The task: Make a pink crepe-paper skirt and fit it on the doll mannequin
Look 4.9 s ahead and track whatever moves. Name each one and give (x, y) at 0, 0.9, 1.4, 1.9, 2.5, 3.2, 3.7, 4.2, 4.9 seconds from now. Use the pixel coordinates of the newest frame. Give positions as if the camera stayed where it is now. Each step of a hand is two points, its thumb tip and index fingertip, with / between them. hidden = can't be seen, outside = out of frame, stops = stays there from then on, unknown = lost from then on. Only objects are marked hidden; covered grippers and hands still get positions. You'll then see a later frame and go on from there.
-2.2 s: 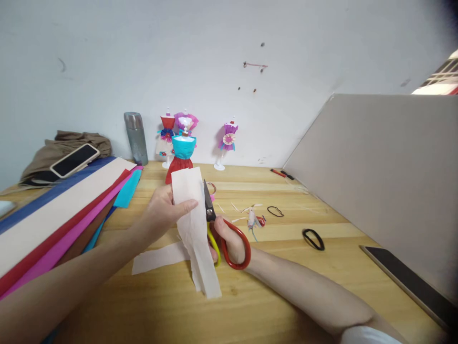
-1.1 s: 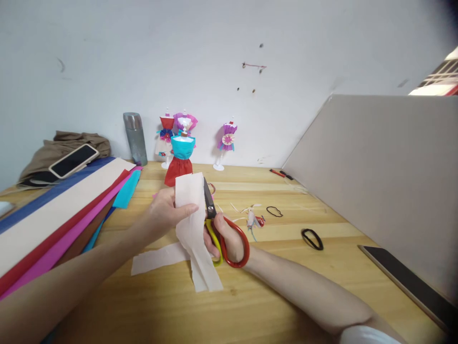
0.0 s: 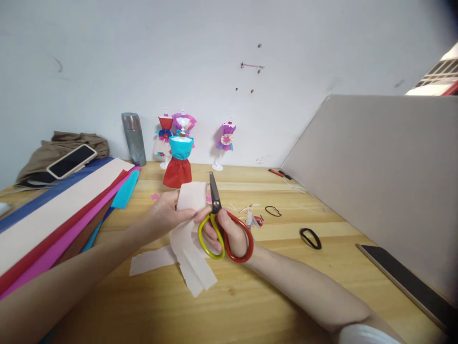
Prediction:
scissors with red and yellow handles: (218, 219) (195, 302) (185, 306) stops
white tape roll: hidden (200, 211) (200, 211) (200, 211) (200, 211) (201, 209) (201, 207) (216, 203) (217, 205)
wide pale pink crepe-paper strip: (190, 236) (183, 211) (149, 187) (164, 200) (202, 238) (194, 261) stops
narrow pale pink crepe-paper strip: (168, 256) (168, 256) (168, 256) (168, 256) (168, 256) (185, 241) stops
left hand: (198, 209)/(196, 209) (189, 189)/(184, 181) (156, 160)/(140, 145) (176, 179)/(176, 168) (177, 168)/(179, 172) (189, 214)/(189, 221) (189, 213)/(189, 220) (207, 214)/(205, 215) (217, 215)/(211, 217)
right hand: (221, 208)/(198, 224) (201, 310)/(191, 282) (197, 287)/(206, 283) unknown

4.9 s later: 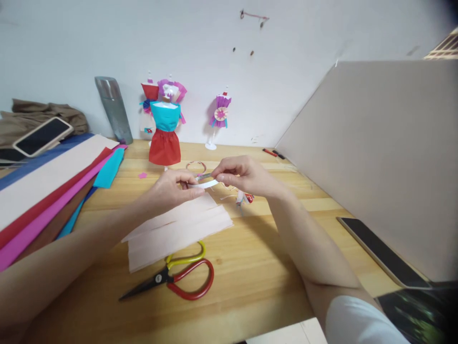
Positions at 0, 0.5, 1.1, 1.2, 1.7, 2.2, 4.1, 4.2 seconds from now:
white tape roll: (205, 182) (206, 172) (203, 172) (202, 172) (204, 171) (204, 173) (192, 173) (192, 173)
left hand: (204, 191)/(198, 194) (196, 177)/(196, 176) (190, 172)/(190, 177) (190, 172)/(190, 177) (189, 175)/(187, 183) (186, 174)/(185, 182) (193, 190)/(179, 205) (192, 191)/(178, 204)
right hand: (216, 177)/(213, 182) (216, 170)/(215, 175) (213, 170)/(214, 177) (212, 169)/(214, 177) (215, 168)/(217, 175) (215, 170)/(217, 177) (214, 191)/(205, 194) (216, 189)/(206, 192)

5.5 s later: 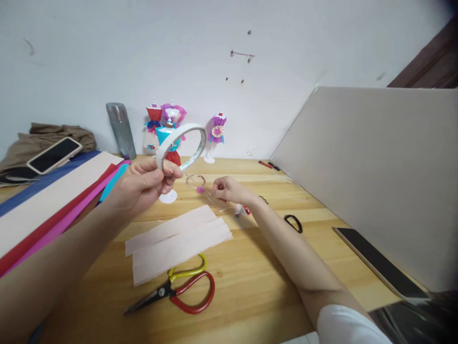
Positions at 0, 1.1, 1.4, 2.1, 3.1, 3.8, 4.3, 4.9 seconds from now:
scissors with red and yellow handles: (173, 289) (169, 306) (175, 288) (200, 214) (179, 291) (174, 290) stops
white tape roll: (182, 149) (182, 152) (169, 140) (176, 158) (162, 136) (180, 150) (194, 169) (206, 180)
short piece of white tape: hidden (191, 196) (183, 189) (175, 183) (142, 200) (161, 211) (217, 187) (243, 201)
left hand: (168, 173)/(171, 172) (163, 169)/(167, 172) (151, 161)/(156, 163) (150, 183)/(162, 191) (140, 163)/(146, 165) (154, 179)/(163, 180) (173, 190)/(176, 188) (188, 203)/(189, 197)
right hand: (214, 196)/(217, 196) (187, 309)/(176, 294) (207, 284)/(181, 278) (208, 202)/(180, 223) (185, 293)/(163, 266) (160, 238)/(159, 243) (224, 189)/(213, 188) (243, 190)/(236, 188)

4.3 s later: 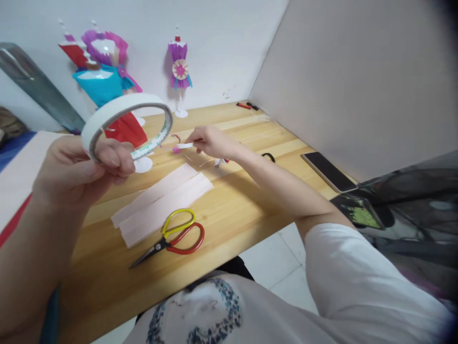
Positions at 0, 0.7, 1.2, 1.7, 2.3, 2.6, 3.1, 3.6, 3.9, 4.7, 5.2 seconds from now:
white tape roll: (128, 130) (151, 142) (176, 161) (169, 158) (170, 157) (171, 156) (171, 157) (188, 133) (187, 135) (177, 148) (174, 158)
short piece of white tape: (185, 145) (216, 153) hidden hidden hidden hidden hidden hidden hidden hidden hidden
left hand: (104, 166)/(114, 161) (134, 176)/(137, 168) (168, 172)/(172, 177) (152, 160)/(156, 167) (152, 164)/(154, 173) (153, 165)/(156, 171) (159, 171)/(157, 176) (160, 161)/(156, 169) (160, 163)/(161, 165) (155, 159)/(157, 174) (161, 170)/(159, 173)
right hand: (198, 145)/(186, 147) (217, 141)/(210, 140) (185, 123)/(186, 153) (177, 149)/(189, 162) (177, 147)/(189, 159) (177, 147)/(189, 159) (179, 146)/(190, 158) (201, 114)/(205, 131) (197, 118)/(204, 134) (189, 132)/(193, 148) (181, 144)/(191, 160)

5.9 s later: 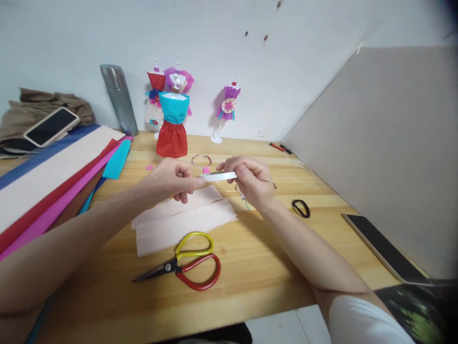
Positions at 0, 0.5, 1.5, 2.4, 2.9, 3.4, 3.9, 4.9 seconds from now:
white tape roll: (219, 177) (227, 179) (209, 150) (218, 157) (219, 161) (216, 156) (216, 160) (225, 190)
wide pale pink crepe-paper strip: (186, 226) (186, 226) (178, 220) (181, 233) (181, 233) (180, 230) (188, 236) (200, 232)
left hand: (205, 186)/(192, 188) (207, 191)/(200, 203) (194, 169)/(191, 185) (200, 174)/(200, 187) (203, 177)/(201, 188) (200, 175)/(197, 190) (203, 177)/(200, 188) (210, 200)/(204, 212)
right hand: (236, 165)/(227, 180) (257, 154)/(231, 165) (182, 215)/(185, 217) (189, 202)/(192, 201) (218, 198)/(214, 199) (214, 199)/(217, 195) (219, 209)/(221, 213) (228, 215)/(224, 219)

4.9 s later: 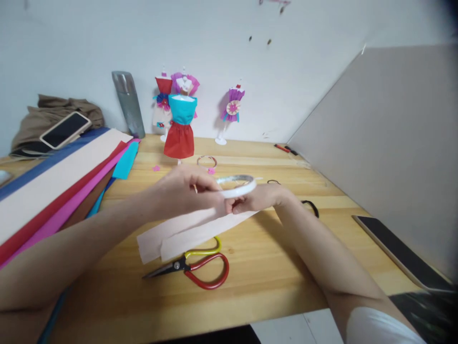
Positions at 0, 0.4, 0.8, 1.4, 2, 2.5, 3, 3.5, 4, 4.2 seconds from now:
white tape roll: (234, 186) (220, 177) (206, 158) (207, 156) (202, 165) (208, 168) (210, 159) (204, 157) (196, 146) (193, 148)
wide pale pink crepe-paper strip: (208, 230) (198, 230) (211, 185) (235, 195) (226, 204) (223, 216) (240, 165) (236, 161) (232, 160) (228, 163)
left hand: (220, 196)/(214, 208) (212, 188)/(206, 199) (204, 167)/(202, 177) (205, 169)/(206, 175) (207, 173)/(197, 186) (209, 177)/(205, 187) (212, 170)/(208, 175) (207, 165)/(199, 173) (198, 157)/(196, 166) (198, 159)/(195, 168)
right hand: (235, 214)/(231, 218) (231, 210)/(231, 212) (241, 187)/(242, 187) (249, 196)/(255, 199) (237, 204)/(229, 204) (214, 209)/(224, 209) (243, 168)/(246, 164) (247, 154)/(252, 147) (242, 161)/(249, 151) (236, 166)/(243, 151)

